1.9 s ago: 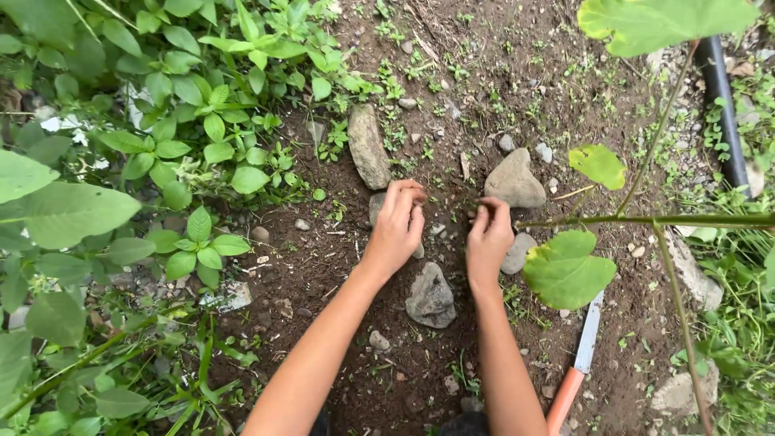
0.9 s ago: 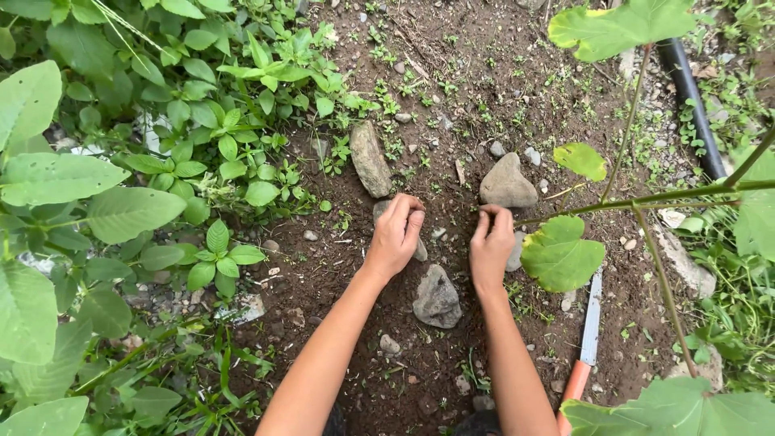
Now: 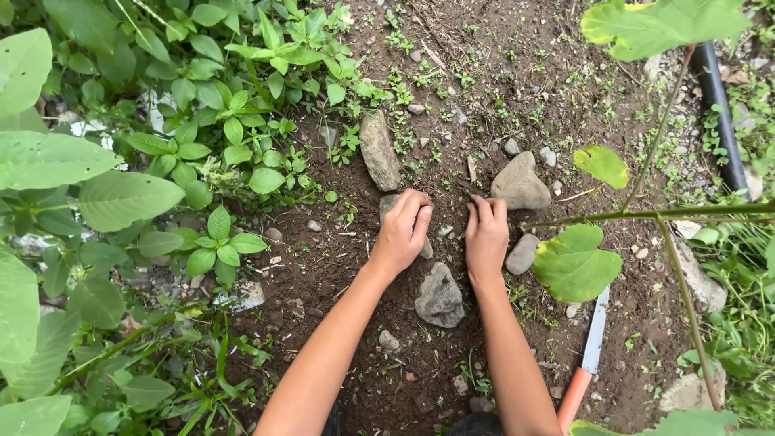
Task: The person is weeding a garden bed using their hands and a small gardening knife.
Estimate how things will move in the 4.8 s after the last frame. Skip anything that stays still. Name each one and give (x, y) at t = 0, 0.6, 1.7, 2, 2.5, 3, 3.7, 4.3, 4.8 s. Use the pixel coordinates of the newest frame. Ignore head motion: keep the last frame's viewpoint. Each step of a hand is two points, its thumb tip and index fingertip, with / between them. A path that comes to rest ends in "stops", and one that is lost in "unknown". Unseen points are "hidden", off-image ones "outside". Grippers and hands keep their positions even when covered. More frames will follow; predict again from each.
small broad-leaved weed: (219, 246) (219, 246) (219, 246) (219, 246) (272, 252) (292, 274) (526, 249) (473, 237) (473, 237)
left hand: (429, 206)/(426, 206) (451, 338)/(452, 329) (272, 289)/(268, 283) (241, 259)/(234, 259) (249, 258)/(246, 248) (275, 275)/(271, 267) (384, 336)/(384, 318) (266, 343)/(262, 342) (311, 343)/(312, 346)
right hand: (473, 206)/(476, 199) (506, 310)/(510, 297) (394, 236)/(392, 229) (348, 286)/(337, 286) (361, 298)/(352, 296) (359, 304)/(351, 302) (489, 298)/(494, 292) (317, 392)/(311, 365) (337, 367)/(332, 342)

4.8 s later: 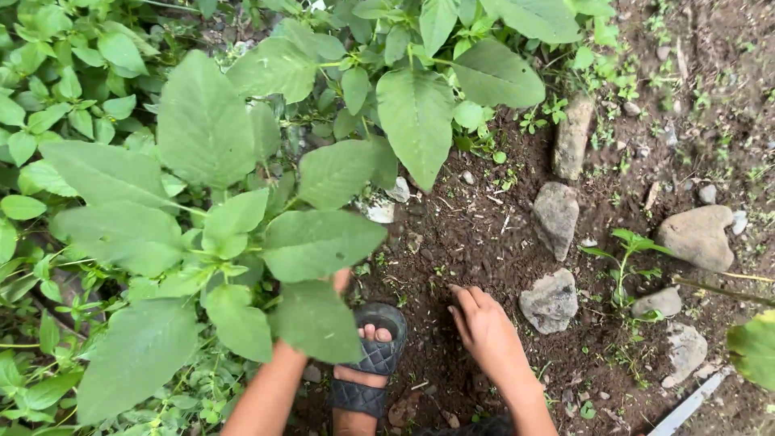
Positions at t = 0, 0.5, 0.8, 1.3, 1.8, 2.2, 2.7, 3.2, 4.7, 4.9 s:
bunch of grassy weeds: hidden (406, 298) (411, 277) (408, 290) (414, 305) (416, 300) (450, 283) (448, 274) (494, 265) (487, 265)
left hand: (423, 277)/(420, 280) (417, 320)/(411, 309) (335, 321)/(332, 306) (314, 294)/(298, 278) (350, 324)/(352, 313) (387, 322)/(388, 305) (303, 271)/(307, 264) (312, 274)/(317, 268) (336, 248)/(330, 230) (321, 255)/(315, 235)
right hand: (453, 311)/(456, 287) (418, 306)/(411, 291) (432, 297)/(428, 293) (428, 300)/(427, 291) (423, 309)/(421, 301) (423, 313)/(415, 273) (458, 299)/(456, 286) (453, 288)/(457, 266) (471, 289)/(473, 285) (468, 284)/(472, 282)

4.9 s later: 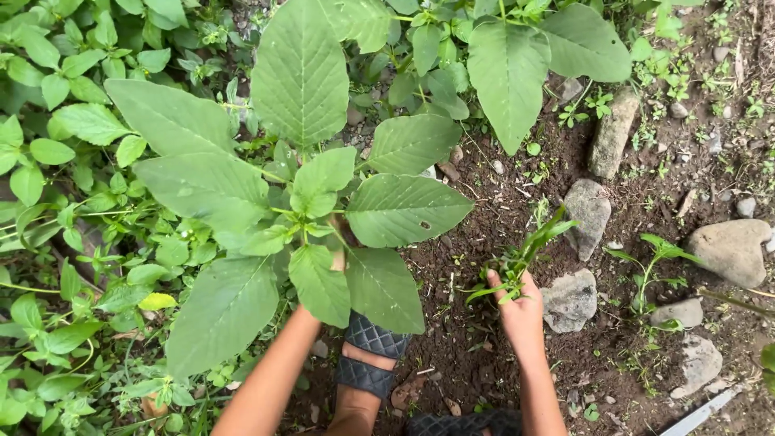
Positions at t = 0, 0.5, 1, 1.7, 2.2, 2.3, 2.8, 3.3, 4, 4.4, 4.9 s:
bunch of grassy weeds: (518, 258) (510, 262) (499, 270) (495, 288) (523, 279) (495, 275) (518, 263) (553, 275) (551, 275) (547, 274) (543, 276)
left hand: (339, 233)/(334, 213) (328, 240)/(322, 218) (388, 293)/(388, 279) (441, 276)/(450, 259) (389, 223)/(384, 213) (395, 221)/(390, 217) (454, 258)/(449, 247) (406, 203)/(402, 178) (428, 231)/(426, 231) (414, 183)/(410, 163) (413, 193)/(399, 174)
right hand: (491, 276)/(494, 274) (483, 281)/(487, 276) (473, 290)/(473, 284) (478, 300)/(481, 311) (500, 290)/(497, 281) (474, 286)/(473, 276) (482, 283)/(479, 279) (519, 277)/(515, 280) (514, 278)/(509, 275) (510, 279)/(508, 277) (506, 281)/(507, 277)

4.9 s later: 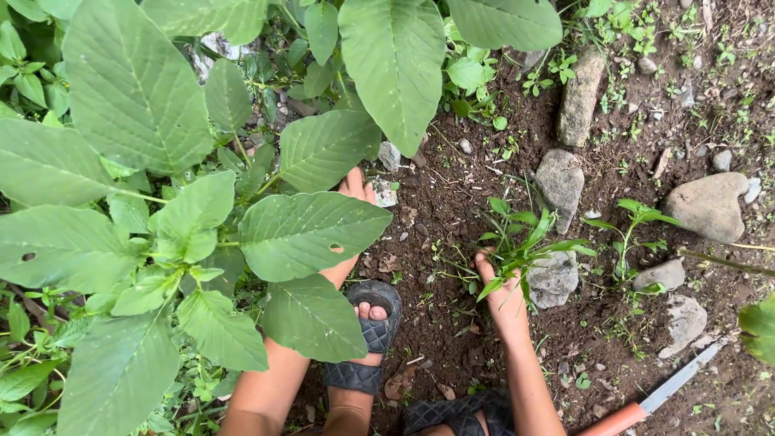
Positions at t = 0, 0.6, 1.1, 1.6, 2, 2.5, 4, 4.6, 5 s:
bunch of grassy weeds: (517, 251) (514, 248) (507, 243) (518, 249) (513, 250) (508, 249) outside hidden hidden
left hand: (369, 182)/(352, 163) (367, 201)/(360, 199) (355, 186)/(350, 187) (359, 182)/(354, 181) (359, 246)/(358, 231) (410, 246)/(401, 252) outside (526, 268)/(523, 254) (498, 227)/(501, 209)
right hand: (480, 260)/(482, 255) (476, 256)/(481, 252) (473, 253)/(479, 247) (484, 259)/(486, 253) (480, 260)/(484, 255) (475, 267)/(475, 261) outside (518, 361)/(524, 325) (528, 330)/(536, 306)

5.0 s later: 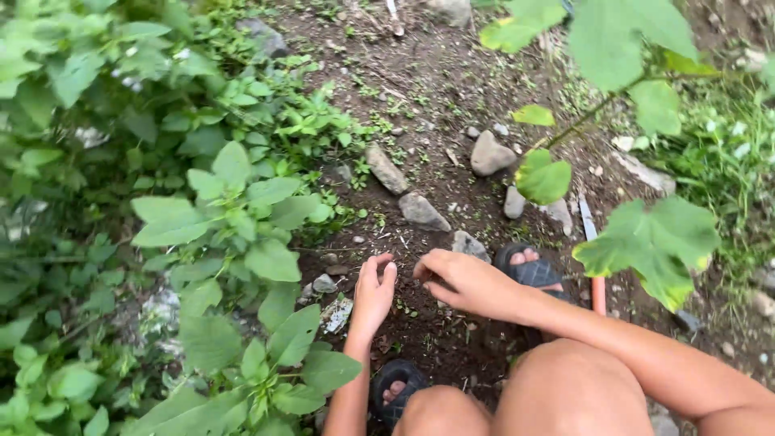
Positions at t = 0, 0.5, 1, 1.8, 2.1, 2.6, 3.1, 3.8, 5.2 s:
leafy weed clump with roots: hidden hidden (315, 188) (326, 203) (331, 209) (334, 133) hidden hidden hidden
left hand: (391, 266)/(387, 256) (366, 256)/(357, 248) (373, 258)/(370, 257) (365, 279)/(368, 273) (343, 302)/(337, 297) (354, 245)/(355, 240) (359, 262)/(362, 259) (346, 270)/(344, 264) (348, 268)/(346, 263)
right hand: (433, 297)/(425, 283) (375, 214)/(375, 208) (330, 154)/(336, 153) (313, 234)/(296, 226) (328, 226)/(321, 223) (342, 122)/(342, 132) (321, 211)/(325, 197) (328, 230)/(321, 223) (346, 194)/(329, 190)

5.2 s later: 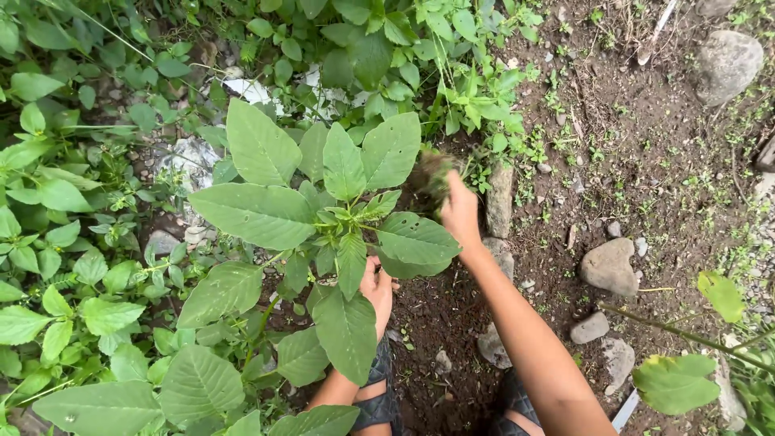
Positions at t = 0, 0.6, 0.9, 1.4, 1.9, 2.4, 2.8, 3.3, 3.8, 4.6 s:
thin-stemmed weed tuft with soil: (432, 176) (458, 175) (451, 185) (440, 231) (419, 320) (422, 313) (413, 322) (409, 326) hidden hidden
left hand: (387, 264)/(390, 257) (406, 262)/(407, 256) (382, 266)/(383, 260) (383, 255)/(392, 244) (405, 278)/(400, 263) (402, 279)/(398, 265) (393, 284)/(380, 266) (403, 290)/(373, 268) (397, 277)/(380, 263) (377, 277)/(366, 267)
right hand: (447, 200)/(434, 181) (426, 202)/(432, 192) (410, 224)/(419, 222) (403, 280)/(395, 266) (435, 222)/(436, 206) (452, 200)/(454, 191) (437, 222)/(435, 206) (437, 213)/(442, 208) (445, 197)/(449, 204) (413, 219)/(405, 214)

